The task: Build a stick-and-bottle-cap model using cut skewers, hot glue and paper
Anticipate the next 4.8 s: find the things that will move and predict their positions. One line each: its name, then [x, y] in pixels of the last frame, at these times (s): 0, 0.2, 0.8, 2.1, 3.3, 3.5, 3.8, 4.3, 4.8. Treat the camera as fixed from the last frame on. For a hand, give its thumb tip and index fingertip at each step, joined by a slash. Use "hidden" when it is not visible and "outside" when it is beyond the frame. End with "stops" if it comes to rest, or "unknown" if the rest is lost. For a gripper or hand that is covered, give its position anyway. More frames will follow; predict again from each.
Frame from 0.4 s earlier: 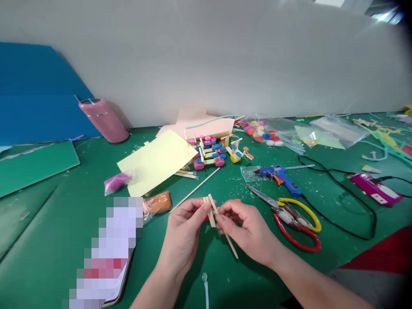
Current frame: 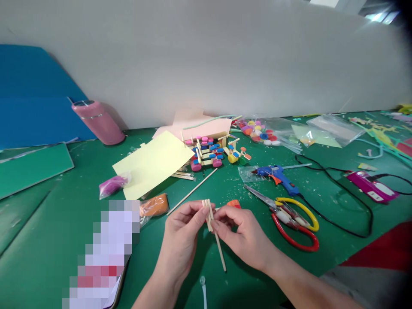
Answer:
scissors with red and yellow handles: [281, 212] [281, 212] [281, 212] [279, 212] [250, 226] [250, 226] [250, 228] [250, 227] [254, 230]
long wooden skewer piece: [217, 238] [216, 237] [214, 243] [214, 205] hidden hidden hidden hidden hidden
short wooden skewer piece: [218, 209] [218, 209] [220, 209] [247, 240] stops
left hand: [211, 206]/[210, 209] [212, 207]/[211, 210] [214, 209]/[213, 213] [212, 207]/[218, 214] [203, 225]/[214, 215] [203, 224]/[212, 214] [205, 225]/[214, 217] [206, 224]/[216, 215] [209, 228]/[220, 223]
right hand: [213, 223]/[211, 232] [211, 222]/[211, 232] [218, 212]/[224, 221] [298, 227]/[284, 205] [260, 250]/[252, 200] [259, 250]/[251, 202] [260, 255]/[248, 205] [259, 255]/[248, 205] [256, 254]/[251, 226]

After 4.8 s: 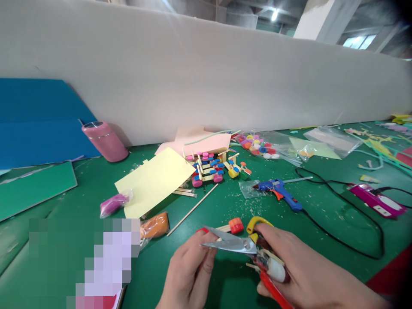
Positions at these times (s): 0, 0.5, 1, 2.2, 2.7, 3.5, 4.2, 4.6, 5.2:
scissors with red and yellow handles: [259, 254] [258, 254] [259, 253] [260, 254] [260, 256] [271, 239] [275, 223] [274, 231] [274, 231]
long wooden skewer piece: hidden hidden hidden hidden hidden [217, 239] [214, 222] [233, 251] [231, 267]
pair of short wooden skewer pieces: hidden hidden [217, 241] [218, 240] [215, 241] [211, 242] [209, 224] [226, 224] [218, 237]
left hand: [212, 252]/[223, 247] [213, 251]/[224, 259] [214, 250]/[228, 249] [212, 250]/[228, 247] [214, 250]/[224, 258] [214, 247]/[223, 240] [218, 224]/[226, 232] [235, 221]/[242, 235] [226, 227]/[233, 228]
right hand: [262, 282]/[256, 249] [254, 267]/[259, 257] [261, 281]/[261, 252] [256, 277]/[262, 258] [256, 267]/[261, 259] [267, 256]/[270, 242] [275, 226]/[272, 214] [230, 214]/[226, 219] [226, 227]/[216, 216]

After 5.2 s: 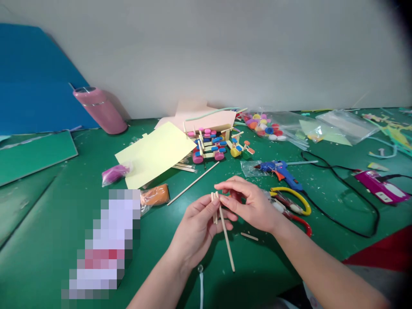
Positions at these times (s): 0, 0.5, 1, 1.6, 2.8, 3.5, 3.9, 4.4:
long wooden skewer piece: [225, 233] [225, 232] [227, 231] [215, 223] [213, 224] [211, 225] stops
pair of short wooden skewer pieces: [214, 208] [211, 209] [212, 208] [200, 202] stops
left hand: [223, 199]/[231, 200] [220, 197]/[227, 193] [224, 199]/[230, 199] [207, 190]/[211, 191] [208, 192]/[213, 191] [208, 192]/[212, 193] [209, 192]/[212, 192] [211, 193]/[218, 195]
right hand: [223, 199]/[214, 189] [213, 227]/[206, 189] [217, 222]/[207, 194] [215, 222]/[227, 237] [213, 216]/[214, 232] [204, 219]/[203, 224] [206, 219]/[205, 226] [234, 204]/[228, 198]

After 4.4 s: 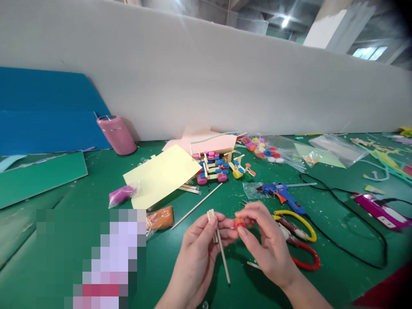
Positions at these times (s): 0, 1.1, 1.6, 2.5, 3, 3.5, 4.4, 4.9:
long wooden skewer piece: [221, 247] [227, 269] [230, 264] [223, 254] [221, 255] [221, 256] [254, 223] [248, 219]
pair of short wooden skewer pieces: [213, 226] [223, 226] [224, 232] [213, 227] [211, 229] [212, 229] [234, 246] [235, 261]
left hand: [221, 216]/[227, 219] [231, 223]/[239, 234] [234, 226]/[244, 232] [217, 215]/[222, 216] [215, 215]/[221, 217] [215, 215]/[221, 216] [237, 249]/[236, 238] [247, 217]/[254, 221]
right hand: [242, 228]/[237, 221] [242, 223]/[229, 215] [236, 222]/[224, 222] [221, 249]/[219, 257] [216, 245]/[210, 251] [216, 244]/[214, 255] [251, 219]/[251, 228] [248, 218]/[245, 224]

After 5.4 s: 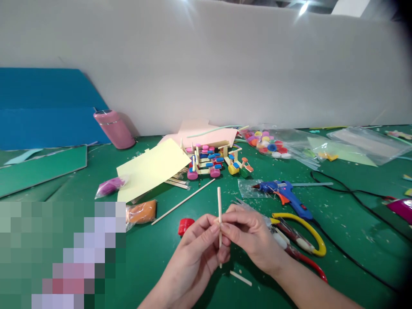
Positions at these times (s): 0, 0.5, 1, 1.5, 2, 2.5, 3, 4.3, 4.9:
scissors with red and yellow handles: [286, 239] [286, 239] [286, 239] [285, 231] [271, 248] [257, 253] [257, 253] [253, 242] [252, 242]
long wooden skewer piece: [220, 227] [219, 227] [206, 213] [199, 209] [204, 214] [217, 226] [218, 229] [216, 218] [214, 218]
left hand: [221, 224]/[224, 232] [221, 224]/[223, 232] [208, 217]/[207, 229] [200, 218]/[199, 222] [203, 224]/[206, 230] [212, 236]/[220, 238] [209, 239]/[218, 241] [214, 228]/[214, 232] [215, 226]/[212, 232]
right hand: [221, 227]/[213, 231] [223, 227]/[210, 232] [283, 220]/[272, 212] [295, 245]/[288, 226] [270, 272]/[269, 226] [258, 276]/[256, 231] [255, 287]/[253, 247] [256, 258]/[257, 246] [256, 252]/[253, 237]

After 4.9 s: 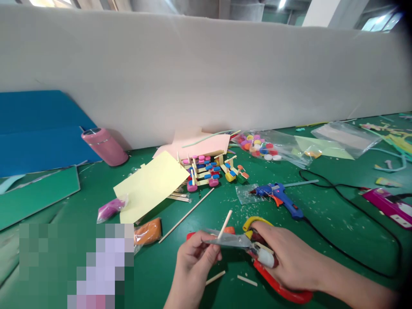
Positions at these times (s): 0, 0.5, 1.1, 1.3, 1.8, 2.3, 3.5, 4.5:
scissors with red and yellow handles: [256, 249] [256, 249] [257, 251] [258, 252] [259, 252] [260, 256] stops
left hand: [223, 242]/[221, 247] [222, 241]/[221, 245] [222, 239]/[220, 246] [221, 245]/[219, 251] [223, 240]/[221, 245] [220, 243]/[222, 250] [221, 245]/[224, 252] [221, 244]/[224, 254]
right hand: [259, 257]/[256, 245] [260, 260]/[259, 250] [261, 262]/[261, 251] [260, 261]/[259, 249] [260, 261]/[261, 249] [260, 267]/[262, 257] [257, 279]/[261, 255] [257, 283]/[260, 255]

